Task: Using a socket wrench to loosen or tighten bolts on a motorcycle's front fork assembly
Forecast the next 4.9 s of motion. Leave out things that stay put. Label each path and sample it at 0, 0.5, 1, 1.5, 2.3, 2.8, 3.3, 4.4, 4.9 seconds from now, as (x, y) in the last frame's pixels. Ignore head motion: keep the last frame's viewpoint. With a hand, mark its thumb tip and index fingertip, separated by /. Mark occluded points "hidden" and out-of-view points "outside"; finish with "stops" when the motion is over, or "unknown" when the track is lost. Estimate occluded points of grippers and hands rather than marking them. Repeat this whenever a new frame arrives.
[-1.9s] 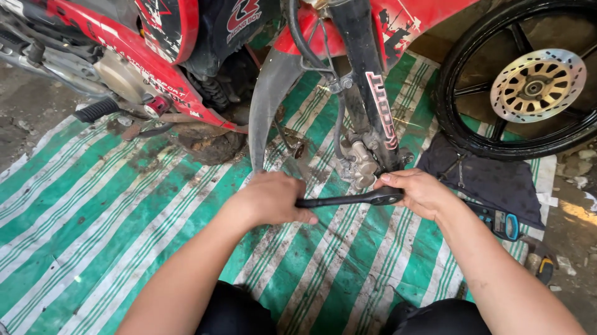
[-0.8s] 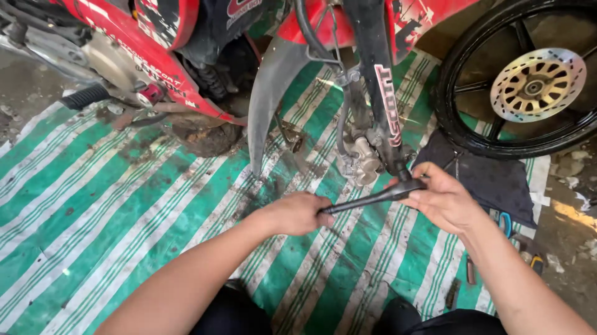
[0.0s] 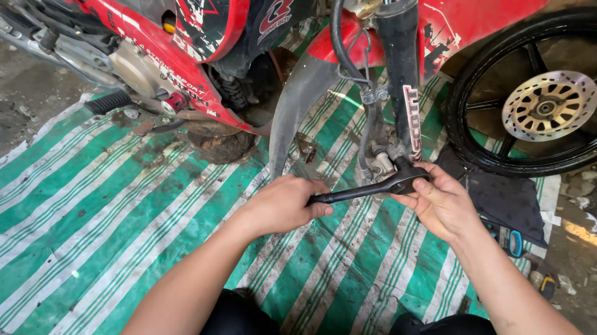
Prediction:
black ratchet socket wrench: (362, 191) (350, 168) (356, 173) (350, 161) (368, 198) (364, 192) (378, 204) (392, 210) (370, 202)
left hand: (326, 206)/(323, 201) (313, 165)/(310, 147) (308, 167)/(310, 154) (289, 135)/(295, 123) (325, 224)/(320, 223) (327, 211)/(324, 201) (353, 235)/(346, 230) (380, 235)/(376, 233) (343, 233)/(330, 226)
right hand: (419, 180)/(417, 166) (420, 180)/(415, 168) (419, 177)/(415, 164) (409, 184)/(411, 164) (416, 182)/(413, 162) (423, 163)/(405, 157) (415, 160)/(403, 163) (410, 165)/(398, 170) (411, 154)/(395, 166)

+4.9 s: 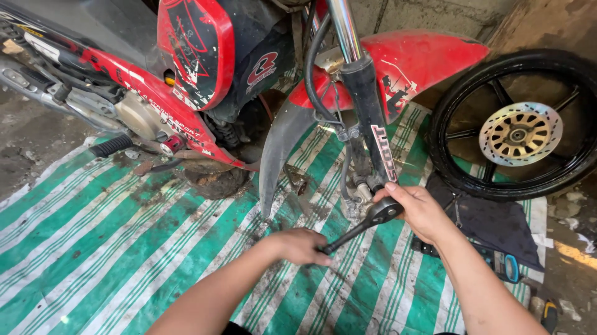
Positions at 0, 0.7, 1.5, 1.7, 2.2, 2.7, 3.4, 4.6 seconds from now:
black ratchet socket wrench: (355, 232) (363, 233) (331, 206) (339, 214) (377, 234) (347, 229) (353, 228) (343, 226)
left hand: (330, 264)/(319, 257) (341, 271)/(332, 263) (303, 216)/(281, 207) (312, 230)/(293, 221) (380, 255)/(374, 254) (331, 260)/(313, 255) (325, 265)/(317, 253) (309, 261)/(301, 247)

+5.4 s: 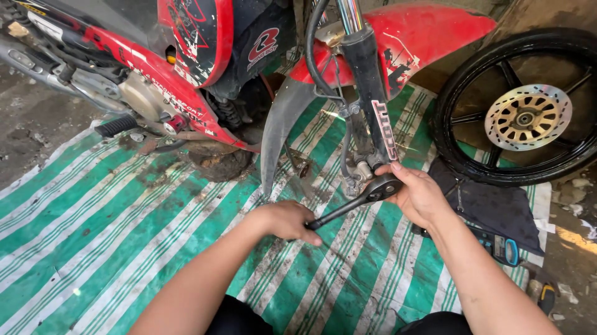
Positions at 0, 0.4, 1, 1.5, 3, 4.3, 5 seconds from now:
black ratchet socket wrench: (348, 207) (335, 183) (375, 216) (338, 197) (331, 174) (363, 268) (372, 261)
left hand: (321, 243)/(305, 232) (295, 188)/(287, 176) (374, 246)/(366, 240) (304, 219)/(285, 214) (290, 173)/(285, 156) (347, 289)/(343, 276) (302, 180)/(331, 175)
right hand: (394, 162)/(379, 169) (399, 160)/(379, 171) (390, 176)/(378, 173) (406, 156)/(380, 170) (396, 161)/(376, 168) (398, 268)/(393, 260) (373, 199)/(380, 192)

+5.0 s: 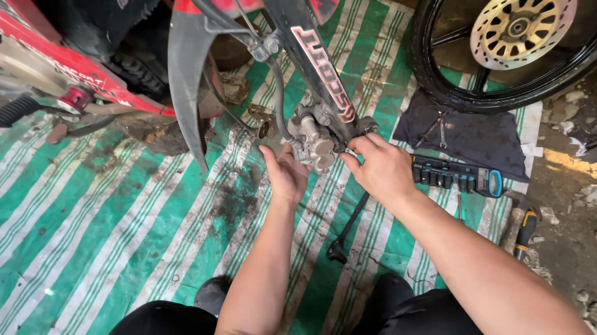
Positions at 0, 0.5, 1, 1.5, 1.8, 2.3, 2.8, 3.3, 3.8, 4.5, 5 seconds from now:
black ratchet socket wrench: (351, 223) (351, 223) (351, 223) (351, 223) (351, 223) (351, 223) (350, 225) (355, 222) (350, 265) (333, 214) (330, 213)
left hand: (259, 146)/(295, 134) (301, 141)/(305, 127) (300, 137)/(309, 128) (300, 137)/(317, 127) (299, 136)/(314, 127) (301, 133)/(318, 124) (352, 261)/(341, 240) (342, 237)/(337, 237) (343, 200)/(351, 185) (291, 234)/(292, 215) (293, 230)/(294, 210)
right hand: (344, 157)/(352, 147) (346, 155)/(354, 152) (347, 154)/(355, 155) (349, 156)/(360, 158) (350, 154)/(358, 153) (350, 153)/(359, 153) (388, 207)/(392, 195) (393, 217)/(391, 199) (366, 207)/(345, 185) (372, 161)/(367, 168) (378, 164)/(371, 172)

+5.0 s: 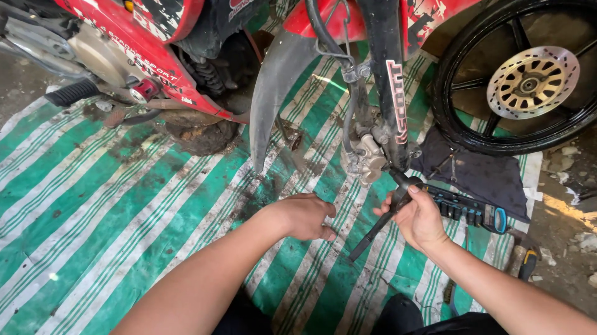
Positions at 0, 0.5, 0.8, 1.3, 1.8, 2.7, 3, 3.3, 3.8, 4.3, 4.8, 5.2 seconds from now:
black ratchet socket wrench: (381, 221) (374, 223) (368, 219) (355, 186) (375, 213) (356, 202) (371, 206) (351, 200) (359, 209) (363, 217) (353, 207) (375, 211)
left hand: (333, 236)/(330, 219) (359, 242)/(350, 218) (353, 253)/(339, 246) (317, 194)/(306, 183) (366, 241)/(355, 236) (316, 230)/(307, 220) (354, 233)/(342, 228) (313, 221)/(298, 209) (317, 238)/(312, 230) (341, 248)/(324, 238) (303, 237)/(297, 222) (365, 232)/(352, 226)
right hand: (413, 184)/(404, 190) (413, 181)/(393, 191) (414, 177)/(389, 187) (407, 177)/(394, 168) (393, 181)/(384, 172) (398, 168)/(386, 167) (385, 168)/(377, 177) (383, 170)/(379, 176) (377, 173)/(377, 177) (384, 176)/(379, 180) (383, 175)/(381, 179) (381, 172)/(375, 181)

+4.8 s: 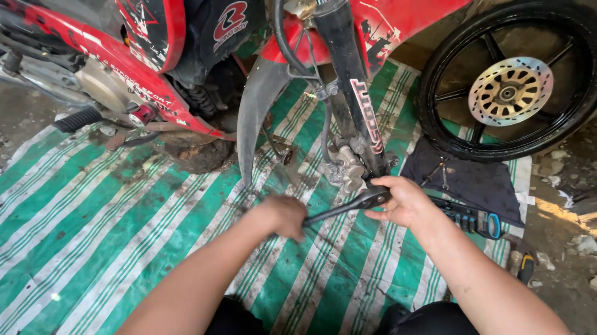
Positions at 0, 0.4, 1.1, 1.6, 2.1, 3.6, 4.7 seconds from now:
black ratchet socket wrench: (340, 208) (363, 212) (338, 204) (359, 208) (327, 172) (362, 213) (340, 211)
left hand: (299, 242)/(293, 228) (361, 236)/(350, 231) (290, 240)/(286, 223) (352, 243)/(335, 238) (287, 172)/(287, 152) (353, 245)/(346, 238) (310, 247)/(301, 230)

